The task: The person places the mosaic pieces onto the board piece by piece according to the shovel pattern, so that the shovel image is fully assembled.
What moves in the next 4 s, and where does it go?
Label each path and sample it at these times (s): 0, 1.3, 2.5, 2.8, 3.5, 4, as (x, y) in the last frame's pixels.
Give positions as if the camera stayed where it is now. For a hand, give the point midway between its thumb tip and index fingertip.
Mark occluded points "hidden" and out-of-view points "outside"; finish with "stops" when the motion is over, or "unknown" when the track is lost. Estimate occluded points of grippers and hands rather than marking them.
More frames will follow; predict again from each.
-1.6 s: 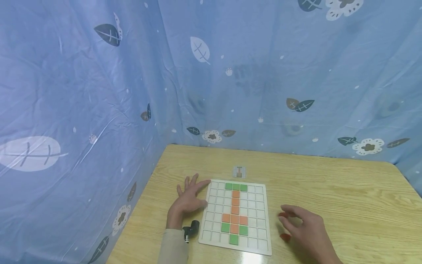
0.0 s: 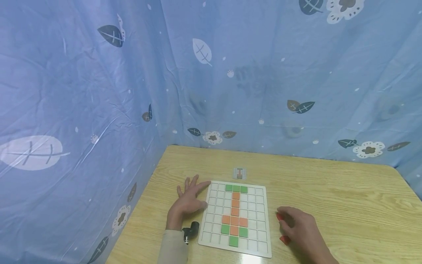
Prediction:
red quarter-circle mosaic piece: (280, 217) (230, 235) (225, 238) stops
right hand: (281, 219) (229, 238) (223, 243) (228, 244) (278, 238) (283, 241)

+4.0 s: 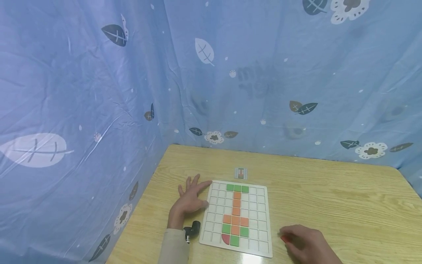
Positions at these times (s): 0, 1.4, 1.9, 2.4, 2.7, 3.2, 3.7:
red quarter-circle mosaic piece: (284, 238) (283, 233) (277, 232) (270, 230) (254, 234) (243, 240) (243, 241)
right hand: (284, 242) (281, 236) (280, 235) (268, 234) (253, 239) (242, 247) (242, 248)

